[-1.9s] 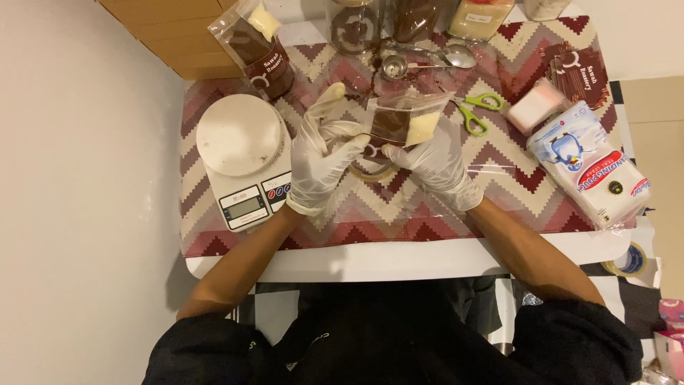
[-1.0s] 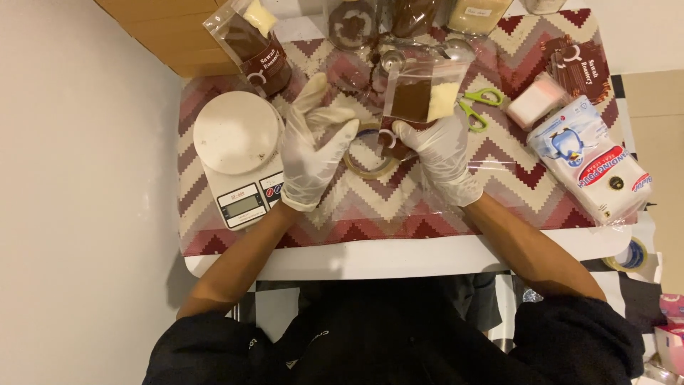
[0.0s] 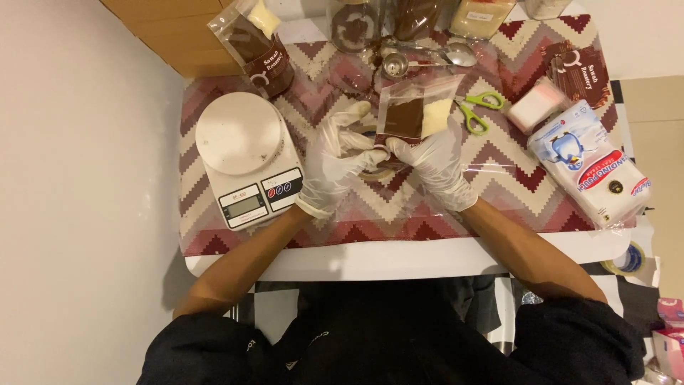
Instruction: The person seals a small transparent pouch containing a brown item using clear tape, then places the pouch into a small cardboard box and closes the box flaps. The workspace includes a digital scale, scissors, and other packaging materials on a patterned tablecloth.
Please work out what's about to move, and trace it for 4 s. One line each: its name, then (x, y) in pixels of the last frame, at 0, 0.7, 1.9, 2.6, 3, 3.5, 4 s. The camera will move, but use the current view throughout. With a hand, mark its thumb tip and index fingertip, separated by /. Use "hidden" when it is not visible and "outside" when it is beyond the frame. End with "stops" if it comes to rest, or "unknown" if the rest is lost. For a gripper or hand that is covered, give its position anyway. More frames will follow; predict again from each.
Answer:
clear coffee pouch with maroon label: (411, 120) (400, 124) (381, 113) (375, 117) (347, 89) (284, 58) (277, 60)
left hand: (385, 156)/(361, 107) (380, 145)/(360, 108) (362, 128)/(333, 91) (352, 133)/(345, 106) (334, 104)/(325, 95) (274, 71)/(262, 67) (264, 68)/(255, 67)
right hand: (380, 141)/(402, 108) (369, 143)/(393, 109) (393, 119)/(396, 117) (387, 116)/(397, 113) (389, 110)/(402, 90) (382, 115)/(395, 98) (378, 124)/(390, 110)

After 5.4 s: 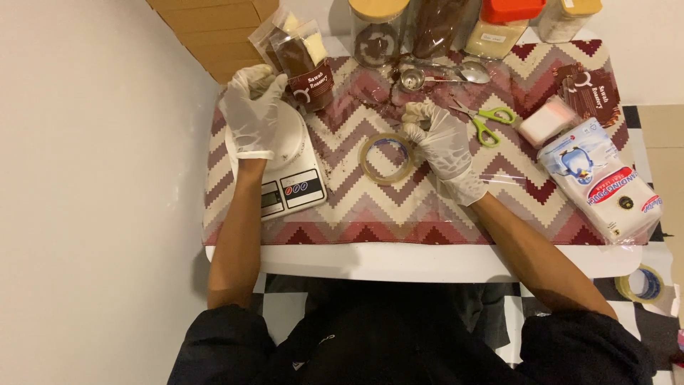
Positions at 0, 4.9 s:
right hand: (403, 122)/(405, 108) (373, 142)/(381, 127)

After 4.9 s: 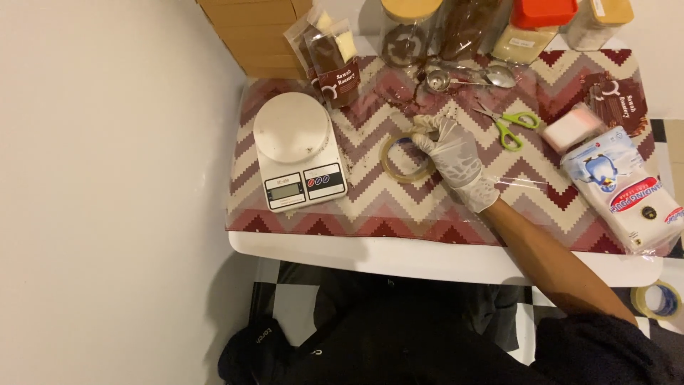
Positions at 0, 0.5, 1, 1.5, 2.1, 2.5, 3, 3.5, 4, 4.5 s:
roll of clear tape: (407, 157) (407, 156) (382, 194) stops
small brown cardboard box: hidden hidden (230, 352) (292, 207) (419, 110) (420, 109) (428, 108) (415, 99) (415, 105) (421, 115)
right hand: (397, 138)/(405, 124) (417, 145)/(422, 128) (388, 181)/(385, 168) (397, 161)/(397, 130) (450, 118)/(442, 95) (464, 99)/(441, 88) (472, 91)/(468, 73) (388, 173)/(417, 112) (432, 145)/(437, 101) (472, 148)/(469, 99)

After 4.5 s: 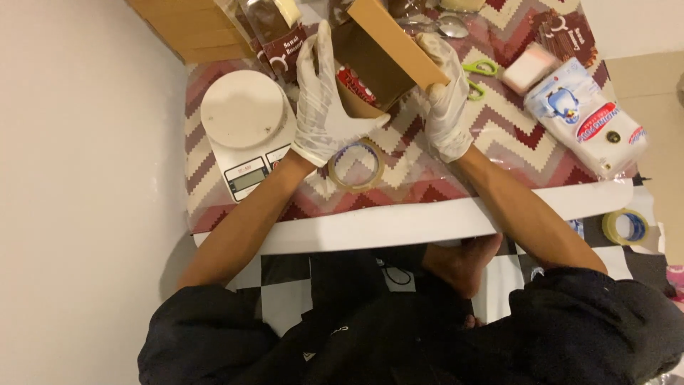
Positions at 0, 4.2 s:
small brown cardboard box: (379, 66) (415, 100)
left hand: (392, 115)/(320, 27) (362, 104)/(363, 99)
right hand: (437, 87)/(426, 40) (473, 50)/outside

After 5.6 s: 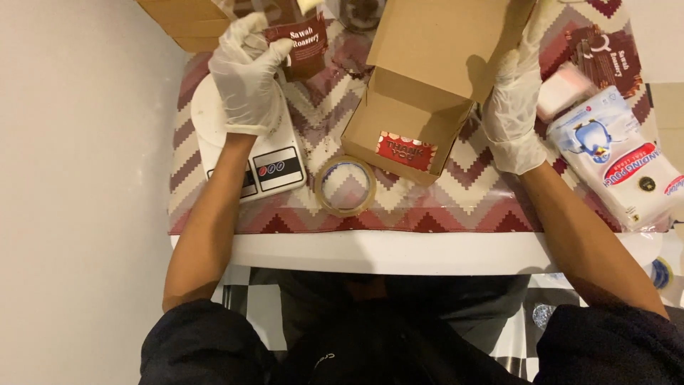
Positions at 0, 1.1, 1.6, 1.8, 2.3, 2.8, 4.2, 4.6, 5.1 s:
clear coffee pouch with maroon label: (298, 34) (414, 86) (417, 101) (416, 98) (407, 91) (399, 96) (389, 104) stops
clear coffee pouch with maroon label: (262, 33) (262, 33) (262, 33) (262, 33) (262, 33) (262, 33) (264, 34) (264, 27) (372, 65)
small brown cardboard box: (417, 102) (415, 108) (410, 111) (410, 111) (400, 98) (398, 99) (399, 89) (399, 88) (402, 93)
left hand: (288, 44)/(267, 21) (382, 91)/(379, 55) (392, 104)/(392, 73) (374, 87)/(380, 68) (372, 91)/(347, 65) (368, 89)/(362, 65) (262, 28)/(215, 7) (260, 32)/(234, 24) (348, 72)/(353, 37)
right hand: (508, 49)/outside (488, 50)/(499, 12) (448, 89)/(460, 72) (447, 82)/(458, 72) (445, 76)/(447, 79) (428, 88)/(450, 108) (443, 81)/(447, 78) (446, 73)/(450, 69) (458, 93)/(458, 59)

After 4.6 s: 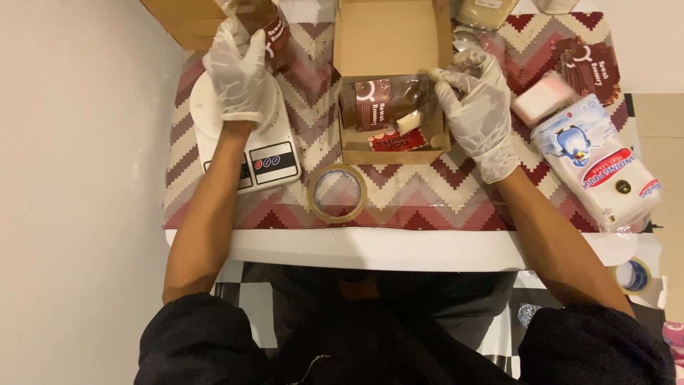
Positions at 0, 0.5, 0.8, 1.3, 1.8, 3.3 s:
clear coffee pouch with maroon label: (263, 27) (370, 61) (400, 105) (390, 110) (382, 115) (370, 122)
small brown cardboard box: (392, 89) (395, 93) (395, 93) (389, 95) (384, 97) (377, 99)
left hand: (260, 31)/(234, 23) (344, 71)/(349, 39) (380, 110)/(380, 75) (370, 103)/(375, 79) (361, 94)/(371, 86) (348, 93)/(325, 61)
right hand: (437, 76)/(442, 72) (448, 95)/(449, 63) (431, 90)/(430, 87) (414, 104)/(425, 102) (401, 121)/(416, 115) (433, 90)/(445, 73)

